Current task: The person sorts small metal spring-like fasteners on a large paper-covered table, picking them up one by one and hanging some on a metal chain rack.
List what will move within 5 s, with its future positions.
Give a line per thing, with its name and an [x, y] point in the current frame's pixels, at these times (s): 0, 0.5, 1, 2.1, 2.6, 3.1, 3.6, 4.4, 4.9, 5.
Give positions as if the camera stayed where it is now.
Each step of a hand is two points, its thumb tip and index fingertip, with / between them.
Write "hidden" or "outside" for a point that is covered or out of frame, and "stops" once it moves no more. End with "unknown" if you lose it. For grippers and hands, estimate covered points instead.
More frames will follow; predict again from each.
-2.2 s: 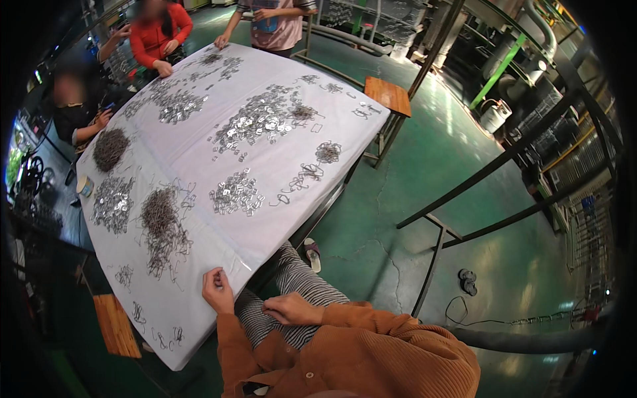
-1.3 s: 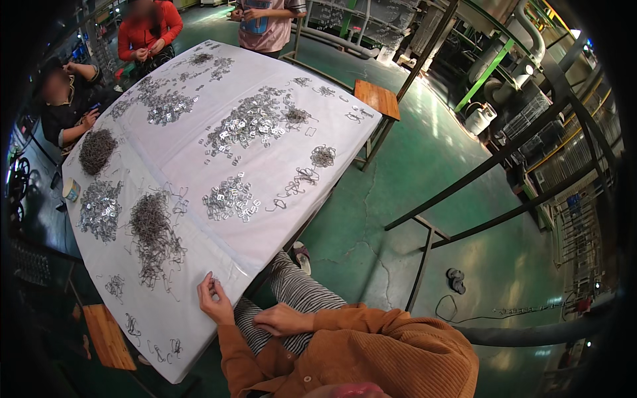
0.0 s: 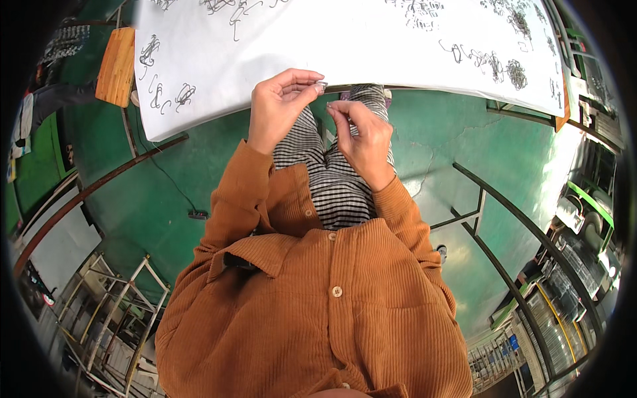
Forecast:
chain of linked metal hooks and buckles: [327, 109] [328, 108] [325, 111] [300, 109] [304, 122] [312, 101] [345, 91] [395, 112] [396, 123] [399, 126]
small silver buckle: [321, 85] [328, 99] [324, 104] [298, 102] [300, 115] [312, 93] [345, 85] hidden hidden hidden
dark wire hook: hidden hidden hidden hidden outside [327, 34] [360, 83] [399, 109] hidden hidden
left hand: [317, 86]/[319, 76] [319, 102]/[323, 88] [315, 107]/[318, 95] [284, 116]/[288, 110] [286, 119]/[291, 116] [300, 99]/[303, 91] [337, 92]/[333, 57] [357, 20]/outside outside outside
right hand: [334, 110]/[336, 108] [334, 110]/[337, 108] [332, 112]/[334, 107] outside outside [329, 33]/[327, 31] [361, 87]/[365, 83] [397, 115]/[406, 114] [400, 122]/[408, 122] [402, 125]/[409, 126]

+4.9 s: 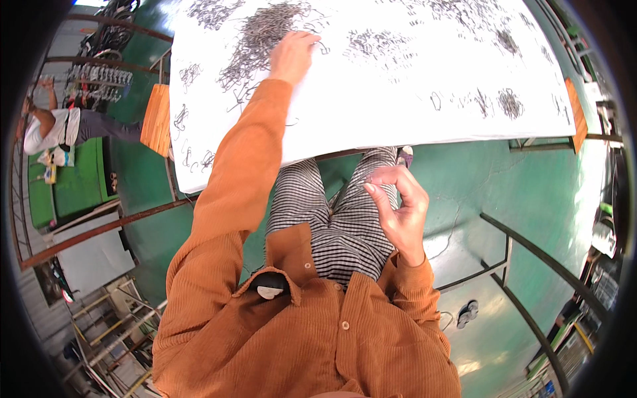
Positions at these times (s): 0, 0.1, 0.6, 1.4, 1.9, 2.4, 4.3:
chain of linked metal hooks and buckles: [364, 185] [369, 188] [361, 190] [372, 195] [370, 193] [385, 195] [300, 186]
small silver buckle: [324, 50] [324, 50] [324, 50] [324, 50] [356, 40] hidden [277, 189]
left hand: [312, 46]/[317, 42] [318, 44]/[322, 41] [309, 52]/[307, 51] [298, 44]/[301, 41] [342, 38]/[340, 36] [405, 19]/[410, 13] [290, 185]/[295, 174]
right hand: [370, 184]/[375, 183] [373, 186]/[378, 186] [365, 189]/[371, 187] [377, 193]/[382, 192] [375, 194]/[382, 191] [389, 195]/[396, 193] [311, 166]/[312, 160]

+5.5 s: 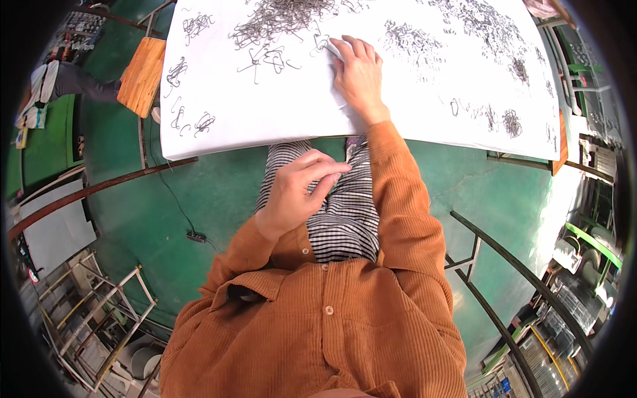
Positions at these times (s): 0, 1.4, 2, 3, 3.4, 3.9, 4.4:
chain of linked metal hooks and buckles: [349, 167] [340, 165] [339, 173] [327, 166] [339, 157] [363, 163] [372, 156]
left hand: [336, 175]/[346, 167] [330, 156]/[336, 134] [314, 54]/[314, 50] [304, 49]/[305, 45] [409, 49]/[422, 53] [468, 109]/[473, 105] [468, 102]/[473, 104]
right hand: [340, 57]/[338, 45] [348, 162]/[353, 159] [346, 165]/[352, 164] [332, 159]/[340, 158] [340, 164]/[349, 160] [363, 168]/[372, 166] [373, 162]/[380, 160]

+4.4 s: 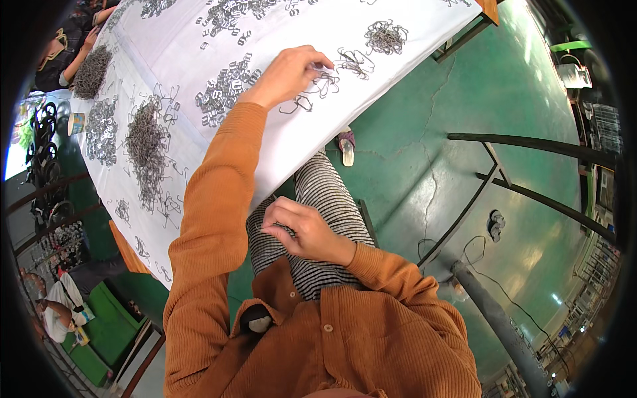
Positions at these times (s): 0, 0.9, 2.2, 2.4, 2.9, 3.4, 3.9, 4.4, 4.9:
chain of linked metal hooks and buckles: [262, 230] [261, 235] [270, 226] [268, 227] [270, 227] [263, 231] [250, 258] [256, 260] [250, 249]
dark wire hook: hidden [291, 110] [294, 105] [295, 90] [313, 67] hidden hidden hidden hidden
left hand: [319, 74]/[325, 70] [252, 94]/[258, 86] [286, 105]/[287, 96] [286, 96]/[285, 90] [312, 68]/[308, 65] [205, 159]/[205, 146] [199, 183]/[198, 175] [192, 188]/[190, 180] [247, 129]/[243, 124]
right hand: [267, 232]/[271, 226] [266, 235]/[268, 231] [276, 228]/[279, 223] [275, 229]/[278, 224] [276, 228]/[280, 224] [269, 231]/[270, 228] [253, 253]/[250, 250] [261, 256]/[259, 255] [257, 251]/[255, 246]

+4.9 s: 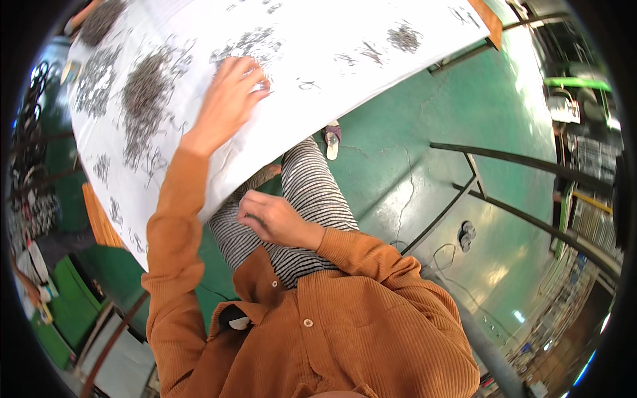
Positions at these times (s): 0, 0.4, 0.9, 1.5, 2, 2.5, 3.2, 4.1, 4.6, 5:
chain of linked metal hooks and buckles: [239, 219] [242, 214] [246, 208] [248, 227] [252, 224] [232, 212] [236, 228] [252, 220] [245, 224] [242, 218]
small silver buckle: hidden hidden hidden hidden [242, 128] [230, 203] [236, 226] [250, 218] hidden hidden
dark wire hook: hidden hidden hidden [183, 132] [183, 132] [183, 132] [195, 117] [254, 211] [250, 219] [247, 221]
left hand: [260, 91]/[258, 86] [380, 46]/[379, 42] [308, 50]/[315, 29] [236, 128]/[240, 118] [243, 132]/[245, 123] [226, 210]/[223, 202] [232, 231]/[229, 226] [249, 222]/[244, 216] [225, 200]/[224, 191] [226, 117]/[224, 106]
right hand: [245, 222]/[245, 216] [255, 206]/[252, 195] [251, 210]/[253, 203] [255, 225]/[255, 222] [257, 221]/[257, 217] [237, 209]/[236, 208] [201, 114]/[202, 109] [254, 214]/[254, 209] [251, 220]/[251, 219] [251, 223]/[252, 223]

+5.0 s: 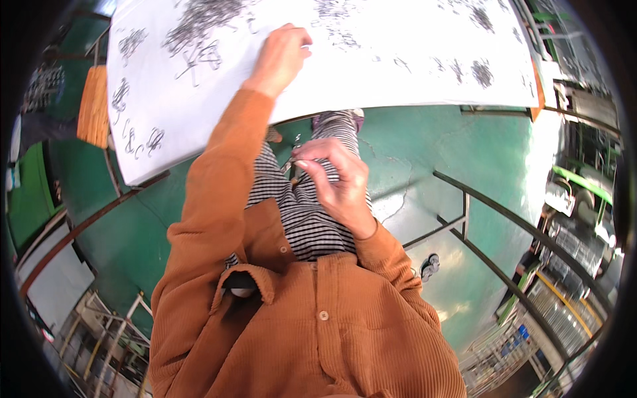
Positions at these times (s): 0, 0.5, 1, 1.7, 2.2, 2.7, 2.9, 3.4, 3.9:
chain of linked metal hooks and buckles: [296, 149] [285, 146] [273, 148] [286, 163] [289, 154] [293, 146] [297, 149] [309, 146] [288, 141]
small silver buckle: [306, 47] [285, 133] [272, 150] [285, 162] [290, 149] [298, 151] hidden hidden hidden
dark wire hook: hidden hidden hidden [289, 82] [301, 141] [309, 146] [303, 152] hidden hidden
small silver buckle: hidden hidden hidden hidden hidden hidden hidden [355, 66] [279, 116]
left hand: [304, 50]/[308, 39] [278, 135]/[276, 126] [267, 154]/[264, 146] [280, 166]/[277, 160] [286, 157]/[283, 148] [292, 158]/[288, 150] [295, 161]/[292, 153] [353, 70]/[355, 61] [272, 120]/[276, 108]
right hand: [303, 159]/[306, 159] [291, 145]/[293, 142] [284, 90]/[282, 81] [296, 82]/[292, 79] [300, 151]/[305, 146] [305, 153]/[309, 147] [303, 155]/[309, 152] [315, 150]/[320, 148] [295, 139]/[298, 136]

